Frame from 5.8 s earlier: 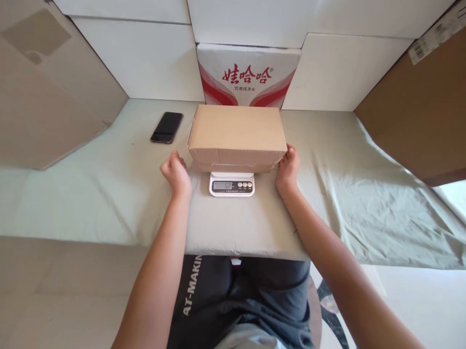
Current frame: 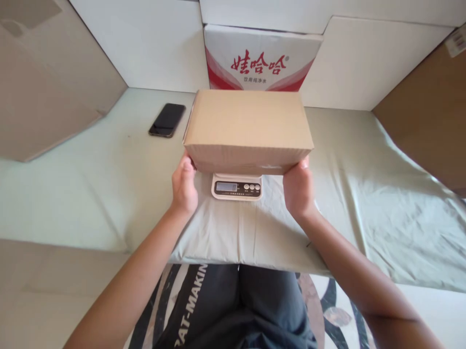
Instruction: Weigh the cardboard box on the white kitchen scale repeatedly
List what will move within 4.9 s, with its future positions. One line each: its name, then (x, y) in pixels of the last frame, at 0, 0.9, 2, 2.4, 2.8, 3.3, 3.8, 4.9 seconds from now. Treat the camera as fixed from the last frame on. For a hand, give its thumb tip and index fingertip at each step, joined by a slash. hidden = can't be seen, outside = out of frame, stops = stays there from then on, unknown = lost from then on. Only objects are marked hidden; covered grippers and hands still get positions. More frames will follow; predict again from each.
left hand: (187, 161)/(200, 139) (188, 158)/(203, 138) (168, 153)/(179, 131) (157, 143)/(172, 128) (159, 142)/(176, 128) stops
right hand: (300, 158)/(279, 143) (295, 160)/(289, 135) (314, 156)/(308, 128) (311, 147)/(299, 131) (309, 147)/(300, 132) (310, 147)/(298, 135) (309, 148)/(295, 136) (307, 148)/(294, 141)

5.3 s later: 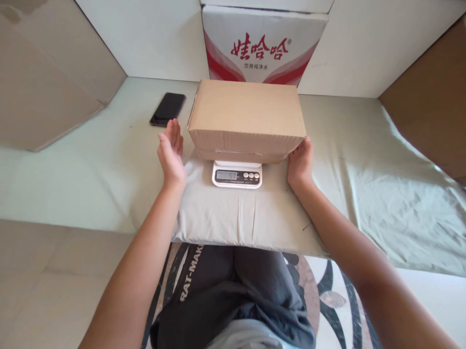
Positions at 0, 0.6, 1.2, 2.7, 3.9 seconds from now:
small brown cardboard box: (247, 120) (247, 120) (247, 120) (249, 80) (247, 98)
left hand: (156, 131)/(175, 120) (160, 131)/(178, 120) (161, 132)/(179, 120) (193, 87)/(212, 93) (189, 99)/(207, 100)
right hand: (305, 137)/(294, 130) (306, 136)/(292, 130) (307, 135)/(292, 129) (301, 86)/(283, 76) (293, 105)/(288, 94)

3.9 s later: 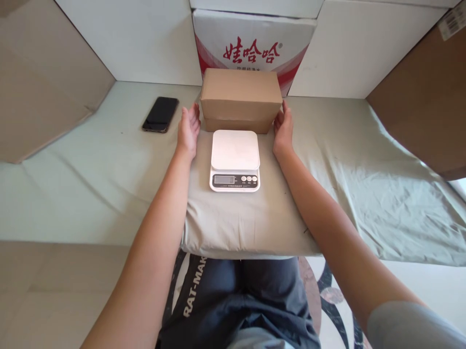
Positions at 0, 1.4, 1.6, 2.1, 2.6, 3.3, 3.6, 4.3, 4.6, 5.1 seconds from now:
small brown cardboard box: (241, 100) (240, 99) (241, 100) (240, 98) (244, 80) (245, 115) (244, 117) (242, 123) stops
left hand: (182, 103)/(201, 103) (198, 106)/(208, 102) (201, 107)/(211, 103) (201, 110)/(210, 104) (193, 92)/(209, 88) (185, 156)/(199, 126) (183, 161)/(199, 132) (184, 157)/(200, 135) stops
right hand: (286, 107)/(281, 95) (283, 106)/(268, 100) (281, 109)/(267, 102) (276, 109)/(267, 97) (288, 94)/(287, 73) (282, 150)/(283, 121) (281, 153)/(286, 121) (276, 154)/(289, 118) (277, 154)/(290, 117) (276, 154)/(288, 120)

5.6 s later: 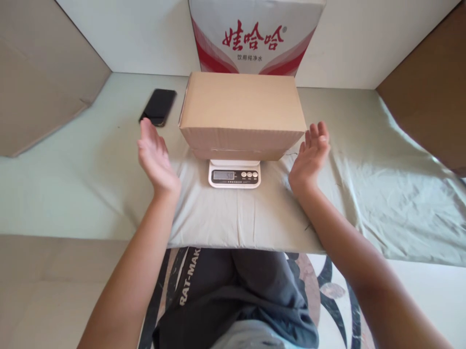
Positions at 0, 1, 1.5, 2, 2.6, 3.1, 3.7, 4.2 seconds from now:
left hand: (129, 142)/(145, 116) (147, 131)/(164, 116) (157, 131)/(175, 118) (158, 134)/(179, 120) (171, 135)/(187, 125) (176, 134)/(181, 125) (179, 132)/(182, 129) (177, 131)/(181, 123)
right hand: (321, 138)/(318, 121) (296, 138)/(296, 129) (294, 138)/(293, 131) (298, 135)/(295, 133) (297, 134)/(293, 135) (296, 136)/(291, 131) stops

